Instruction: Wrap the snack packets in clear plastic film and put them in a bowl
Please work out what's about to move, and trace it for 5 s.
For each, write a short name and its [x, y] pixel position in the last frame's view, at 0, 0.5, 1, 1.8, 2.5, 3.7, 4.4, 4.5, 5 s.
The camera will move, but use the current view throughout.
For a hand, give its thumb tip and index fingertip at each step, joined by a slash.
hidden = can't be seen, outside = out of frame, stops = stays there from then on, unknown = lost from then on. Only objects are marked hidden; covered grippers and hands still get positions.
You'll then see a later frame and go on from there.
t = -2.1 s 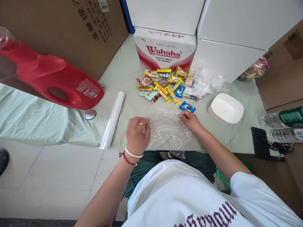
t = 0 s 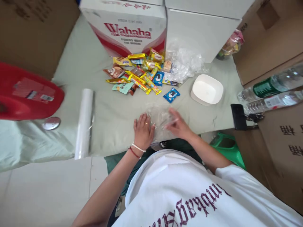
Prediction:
clear plastic film sheet: [161, 121] [180, 140] [202, 161] [202, 161] hidden hidden hidden hidden hidden
clear plastic film sheet: hidden hidden hidden [192, 71] [160, 118] [156, 121] [143, 122] stops
left hand: [154, 124]/[153, 118] [128, 124]/[129, 125] [129, 126]/[131, 126] [128, 126]/[131, 127] [149, 116]/[146, 118] [129, 114]/[134, 117] [130, 113]/[137, 116] [129, 111]/[137, 115] [114, 113]/[123, 117]

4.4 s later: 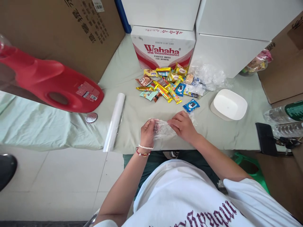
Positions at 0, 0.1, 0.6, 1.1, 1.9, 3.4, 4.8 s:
clear plastic film sheet: [163, 129] [163, 128] [162, 128] [160, 131] [177, 138] [163, 121] [174, 126]
left hand: [155, 118]/[158, 122] [154, 117]/[158, 121] [140, 117]/[146, 121] [132, 130]/[134, 118] [180, 123]/[169, 124] [153, 124]/[154, 117] [143, 126]/[150, 118]
right hand: [169, 124]/[165, 123] [173, 124]/[167, 125] [181, 132]/[174, 133] [183, 131]/[180, 137] [173, 137]/[164, 136] [166, 130]/[162, 131] [152, 149]/[145, 141]

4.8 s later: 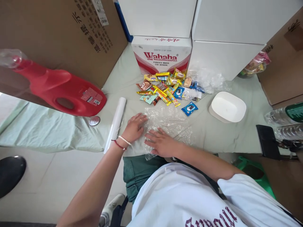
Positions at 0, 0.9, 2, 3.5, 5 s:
clear plastic film sheet: [169, 127] [159, 129] [159, 129] [159, 129] [156, 128]
bunch of yellow snack bars: [162, 95] [163, 94] [196, 102] [158, 129] [166, 126]
left hand: [143, 128]/[149, 120] [159, 130]/[154, 117] [159, 129]/[154, 117] [152, 131]/[146, 118] [149, 139]/[151, 140]
right hand: [151, 151]/[145, 143] [172, 100]/[174, 97] [191, 106]/[197, 101] [163, 130]/[158, 123] [179, 145]/[173, 133]

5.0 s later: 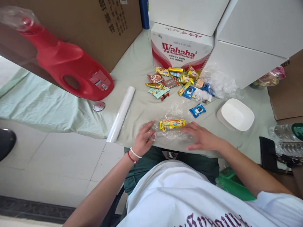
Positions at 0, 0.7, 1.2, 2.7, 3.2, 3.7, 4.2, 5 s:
clear plastic film sheet: [171, 125] [173, 119] [167, 118] [175, 115] [173, 116] [161, 117] [162, 117] [167, 116]
bunch of yellow snack bars: [172, 125] [172, 125] [172, 125] [169, 117] [169, 118] [162, 117] [163, 118] [167, 116]
left hand: [154, 134]/[156, 135] [153, 120]/[154, 119] [151, 120]/[151, 121] [168, 127]/[171, 120] [169, 128]/[170, 120] [162, 129]/[167, 119] [162, 118]/[164, 117] [156, 122]/[162, 117]
right hand: [185, 145]/[180, 132] [184, 107]/[181, 107] [160, 110]/[162, 112] [174, 129]/[168, 127] [181, 111]/[180, 111] [167, 115]/[164, 116] [167, 116]/[164, 117] [167, 123]/[162, 116]

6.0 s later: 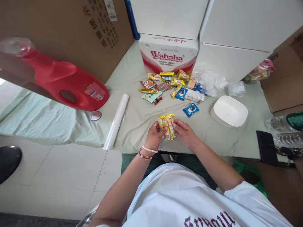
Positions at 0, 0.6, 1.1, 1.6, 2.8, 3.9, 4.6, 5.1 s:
clear plastic film sheet: [167, 126] [221, 111] stops
bunch of yellow snack bars: [167, 126] [221, 111] stops
clear plastic film sheet: [236, 89] [236, 89] [241, 89] [206, 110] [172, 126] [161, 130] [165, 131] [165, 131]
blue snack packet: [191, 110] [191, 110] [191, 110] [191, 110] [191, 110] [191, 110] [191, 111] [179, 96]
left hand: [168, 127]/[166, 123] [166, 129]/[163, 128] [154, 137]/[154, 134] [164, 134]/[161, 129] [162, 126]/[163, 129] [142, 127]/[136, 123] [158, 136]/[156, 122] [157, 136]/[156, 123]
right hand: [171, 125]/[166, 124] [224, 110]/[225, 112] [239, 92]/[246, 85] [209, 115]/[205, 115] [192, 119]/[191, 119] [177, 118]/[179, 121] [197, 112]/[188, 105] [179, 92]/[186, 91]

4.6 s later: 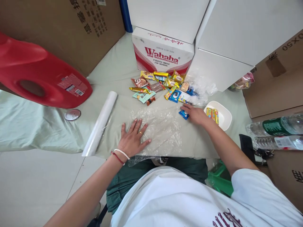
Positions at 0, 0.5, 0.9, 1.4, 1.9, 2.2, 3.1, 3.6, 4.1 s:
clear plastic film sheet: [159, 132] [159, 132] [159, 132] [159, 132] [159, 132] [159, 132] [153, 125] [154, 124] [141, 129]
blue snack packet: [184, 114] [173, 98] [172, 94] [180, 97] [152, 129] [151, 131] [154, 129] [154, 129] [150, 128]
blue snack packet: [175, 96] [176, 93] [173, 93] [180, 96] [152, 127] [151, 129] [155, 128] [155, 128] [149, 128]
left hand: [150, 139]/[149, 124] [149, 139]/[149, 125] [149, 139]/[148, 125] [150, 139]/[145, 122] [149, 139]/[144, 123] [147, 139]/[143, 123] [133, 125]/[134, 127] [139, 124]/[130, 114] [132, 125]/[133, 122]
right hand: [190, 116]/[182, 108] [174, 94]/[180, 94] [173, 99]/[176, 92] [177, 104]/[178, 96] [157, 132]/[153, 123] [155, 133]/[149, 125] [175, 117]/[174, 119] [151, 113]/[149, 112] [154, 134]/[145, 135]

